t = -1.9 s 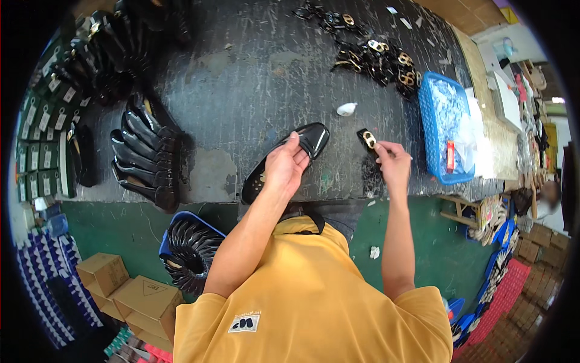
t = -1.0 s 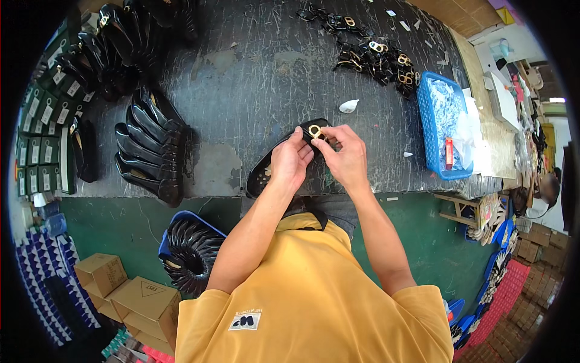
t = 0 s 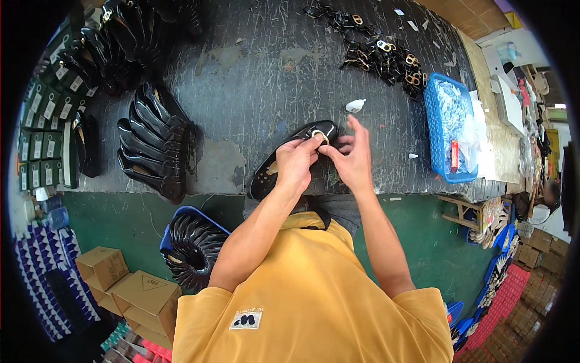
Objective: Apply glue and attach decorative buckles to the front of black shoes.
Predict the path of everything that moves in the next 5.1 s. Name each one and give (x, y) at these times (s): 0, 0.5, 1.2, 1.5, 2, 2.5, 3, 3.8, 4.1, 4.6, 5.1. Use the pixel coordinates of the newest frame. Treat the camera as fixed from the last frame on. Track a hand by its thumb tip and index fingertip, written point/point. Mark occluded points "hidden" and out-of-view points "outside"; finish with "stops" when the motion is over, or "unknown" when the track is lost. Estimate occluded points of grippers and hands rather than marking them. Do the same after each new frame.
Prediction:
glossy black shoe: (285, 154) (287, 157) (258, 142) (52, 140) (72, 142) stops
glossy black shoe: (171, 110) (171, 110) (171, 110) (171, 110) (171, 110) (179, 90) (291, 147) (283, 153) stops
gold buckle on black strap: (319, 137) (319, 140) (273, 116) (40, 130) (64, 128) stops
small white glue bottle: (355, 105) (355, 105) (355, 105) (355, 105) (355, 105) (355, 105) (360, 108) (322, 140) (321, 138) (326, 147) (357, 105)
left hand: (318, 135)/(318, 137) (316, 142)/(320, 149) (242, 188)/(231, 185) (82, 142)/(80, 150) (90, 143)/(81, 148) (171, 83)/(170, 66) (286, 135)/(300, 120) (293, 119)/(304, 123) stops
right hand: (325, 147)/(343, 118) (317, 151)/(325, 136) (348, 137)/(349, 125) (350, 139)/(351, 131) (345, 141)/(345, 134) (357, 137)/(361, 131) (353, 113)/(358, 108) (322, 144)/(327, 139) (322, 142)/(327, 138) (327, 151)/(331, 147) (355, 112)/(358, 106)

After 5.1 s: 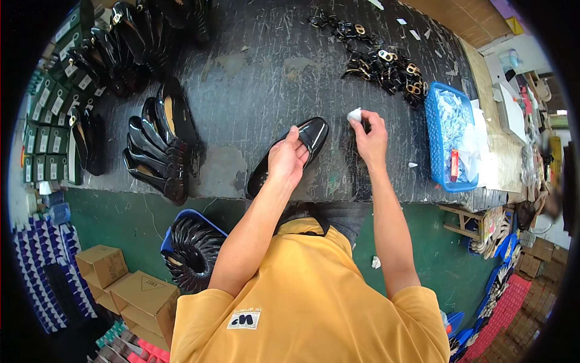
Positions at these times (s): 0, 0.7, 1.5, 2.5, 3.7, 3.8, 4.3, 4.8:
glossy black shoe: (284, 157) (283, 157) (284, 159) (282, 159) (265, 162) (263, 164) (274, 153) (225, 128)
gold buckle on black strap: hidden (379, 105) (377, 149) (296, 136) (309, 153) (308, 152) (303, 138) (177, 110)
left hand: (293, 126)/(304, 129) (291, 132)/(300, 132) (293, 131)/(302, 131) (293, 131)/(304, 132) (289, 144)/(291, 149) (287, 144)/(291, 149) (284, 129)/(290, 136) (197, 178)/(192, 176)
right hand: (354, 122)/(357, 116) (377, 113)/(381, 109) (374, 157)/(381, 152) (312, 145)/(315, 134) (293, 161)/(302, 129) (289, 160)/(299, 139) (305, 146)/(326, 120) (336, 150)/(339, 137)

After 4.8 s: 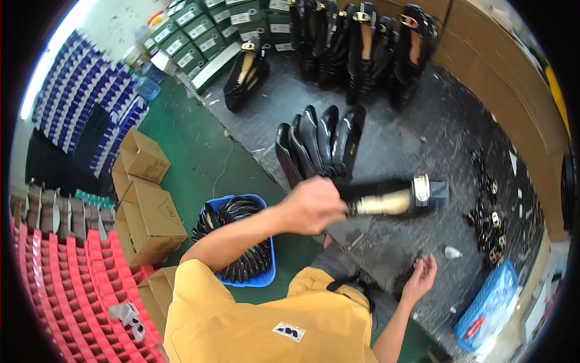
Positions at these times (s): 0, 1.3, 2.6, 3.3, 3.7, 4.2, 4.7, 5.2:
glossy black shoe: (391, 199) (233, 63) stops
glossy black shoe: (347, 143) (398, 169) (388, 247) (388, 246) (392, 245) stops
gold buckle on black strap: (421, 190) (229, 39) stops
small white glue bottle: (452, 252) (452, 252) (422, 262) (420, 271) (449, 256) (452, 251) stops
left hand: (339, 210)/(338, 206) (394, 152)/(406, 139) (411, 232)/(414, 238) stops
right hand: (421, 262)/(430, 254) (435, 261)/(447, 260) (415, 263)/(420, 262) (414, 272)/(417, 271) (441, 256)/(445, 254) (479, 233)/(485, 233) (443, 281)/(446, 279) (439, 282)/(447, 280)

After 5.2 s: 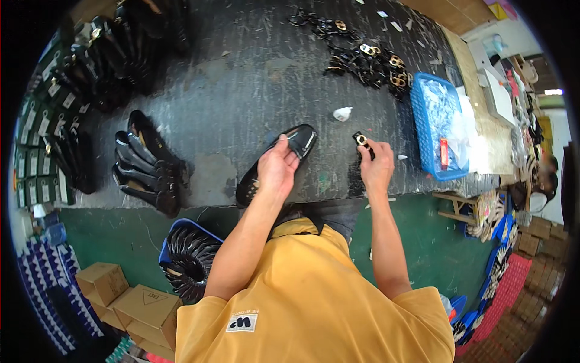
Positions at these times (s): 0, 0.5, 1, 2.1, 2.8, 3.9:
glossy black shoe: (273, 164) (268, 166) (270, 168) (263, 162) (32, 176) (50, 169)
glossy black shoe: (151, 142) (151, 142) (151, 142) (151, 142) (151, 142) (225, 121)
gold buckle on black strap: (362, 140) (292, 138) (292, 142) (291, 143) hidden (40, 159)
left hand: (281, 134)/(291, 134) (280, 134)/(292, 134) (286, 135)/(295, 138) (280, 135)/(287, 142) (61, 166)/(61, 175) (217, 109)/(229, 76)
right hand: (363, 148)/(369, 140) (301, 147)/(305, 135) (304, 150)/(305, 139) (302, 148)/(312, 122) (327, 145)/(327, 137) (341, 134)/(350, 123)

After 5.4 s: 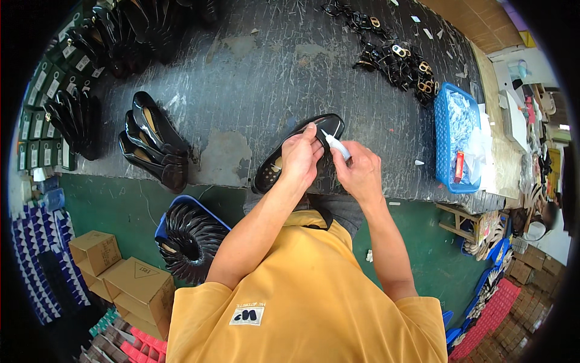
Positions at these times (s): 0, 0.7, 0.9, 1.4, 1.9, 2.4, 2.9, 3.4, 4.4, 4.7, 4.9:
glossy black shoe: (294, 152) (291, 149) (287, 149) (279, 139) (271, 127) (273, 131) (278, 140) (287, 143) (293, 153) (292, 153) (294, 147)
gold buckle on black strap: hidden hidden hidden (385, 89) (364, 129) (361, 130) (364, 132) (364, 134) (322, 128) (320, 131) (325, 129)
small white glue bottle: (337, 146) (364, 119) (364, 107) stops
left hand: (310, 122)/(320, 125) (306, 122)/(315, 124) (301, 122)/(310, 124) (286, 113)/(293, 118) (276, 104)/(284, 105) (280, 107)/(289, 109) (285, 113)/(293, 115) (296, 122)/(297, 128) (308, 124)/(318, 124) (306, 125)/(317, 124) (315, 126)/(322, 126)
right hand: (337, 150)/(341, 146) (357, 124)/(360, 119) (357, 113)/(365, 104) (379, 93)/(379, 95) (359, 137)/(364, 137) (359, 139)/(364, 137) (363, 142)/(369, 138) (367, 145)/(372, 144) (329, 140)/(334, 128) (328, 144)/(330, 132) (328, 144)/(329, 142)

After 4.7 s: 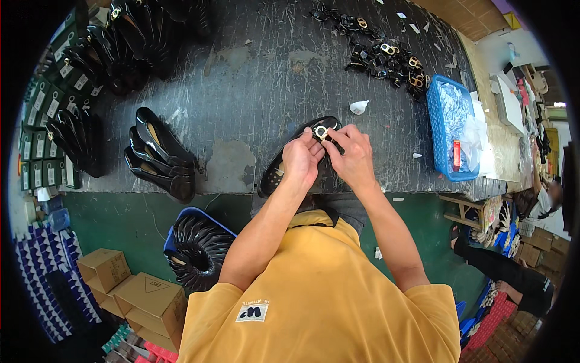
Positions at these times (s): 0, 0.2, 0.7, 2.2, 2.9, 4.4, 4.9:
glossy black shoe: (295, 155) (298, 149) (289, 149) (278, 133) (62, 144) hidden hidden
glossy black shoe: (163, 139) (163, 139) (163, 139) (163, 139) (163, 139) (227, 119) (292, 139)
gold buckle on black strap: (321, 132) (325, 130) (311, 136) (302, 101) (48, 139) hidden hidden
small white glue bottle: (358, 107) (358, 107) (358, 107) (358, 107) (358, 107) (363, 108) (380, 124)
left hand: (307, 128)/(317, 126) (316, 128)/(322, 128) (311, 132)/(311, 134) (263, 177)/(253, 174) (84, 148)/(75, 152) (211, 140)/(213, 105) (280, 136)/(276, 122)
right hand: (329, 144)/(330, 132) (329, 144)/(330, 142) (316, 144)/(333, 110) (363, 141)/(366, 127) (365, 147)/(366, 141) (351, 115)/(363, 101) (365, 125)/(370, 128)

